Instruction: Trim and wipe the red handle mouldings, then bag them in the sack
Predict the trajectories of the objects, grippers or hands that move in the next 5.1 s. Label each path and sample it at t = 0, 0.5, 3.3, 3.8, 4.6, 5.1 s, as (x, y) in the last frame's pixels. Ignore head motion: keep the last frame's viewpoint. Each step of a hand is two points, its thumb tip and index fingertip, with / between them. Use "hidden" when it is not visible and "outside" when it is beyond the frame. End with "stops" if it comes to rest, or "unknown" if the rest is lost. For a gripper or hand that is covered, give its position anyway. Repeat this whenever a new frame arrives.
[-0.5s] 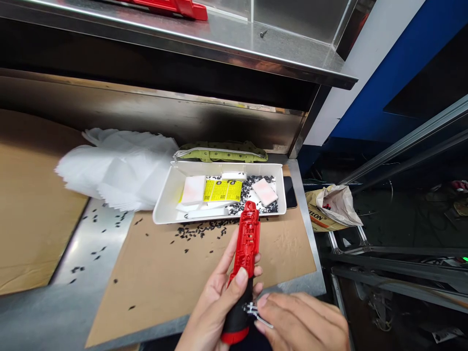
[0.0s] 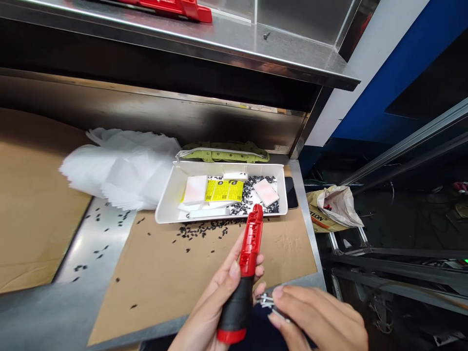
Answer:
red and black handle moulding: (246, 273) (246, 273) hidden hidden (241, 251) (238, 254)
small metal clippers: (269, 304) (259, 311) (277, 234) stops
pinkish-white wiping sponge: (265, 192) (265, 192) (265, 192) (255, 185) (249, 246) (234, 249)
right hand: (287, 303)/(276, 307) (271, 307)/(258, 310) (273, 215)/(273, 207) (256, 189)/(257, 176) (252, 260)/(255, 243) (245, 260)/(238, 240)

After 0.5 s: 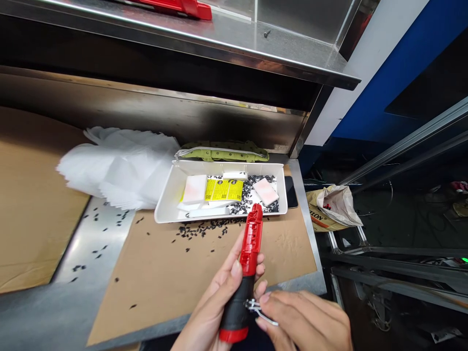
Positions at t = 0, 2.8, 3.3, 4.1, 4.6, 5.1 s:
red and black handle moulding: (246, 273) hidden hidden (240, 251) (238, 254) (237, 254)
small metal clippers: (260, 311) (277, 234) stops
pinkish-white wiping sponge: (265, 192) (265, 192) (254, 185) (249, 246) (234, 249) (247, 232)
right hand: (271, 307)/(259, 310) (272, 214)/(272, 207) (255, 189)/(256, 176) (252, 260)/(255, 243) (244, 259)/(237, 240) (250, 253)/(242, 236)

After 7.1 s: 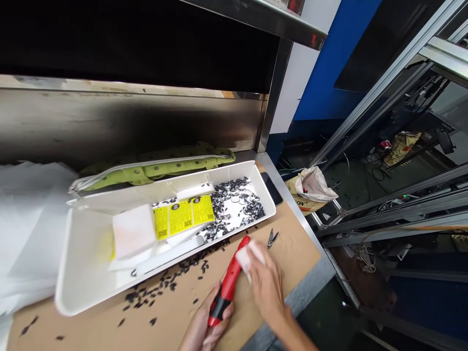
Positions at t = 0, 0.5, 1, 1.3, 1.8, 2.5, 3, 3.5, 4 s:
red and black handle moulding: (225, 282) (222, 280) (223, 292) (221, 296) (234, 293) (236, 304) (237, 305) (235, 304) (240, 300)
pinkish-white wiping sponge: (249, 257) (262, 258) (254, 259) (254, 265) (258, 271) (259, 280) (261, 283) (234, 295) (265, 269)
right hand: (252, 268)/(245, 250) (261, 261)/(253, 245) (254, 271)/(245, 254) (254, 272)/(244, 256) (252, 294)/(242, 277) (257, 277)/(251, 264) (257, 289)/(250, 274) (233, 312)/(224, 293) (259, 282)/(253, 261)

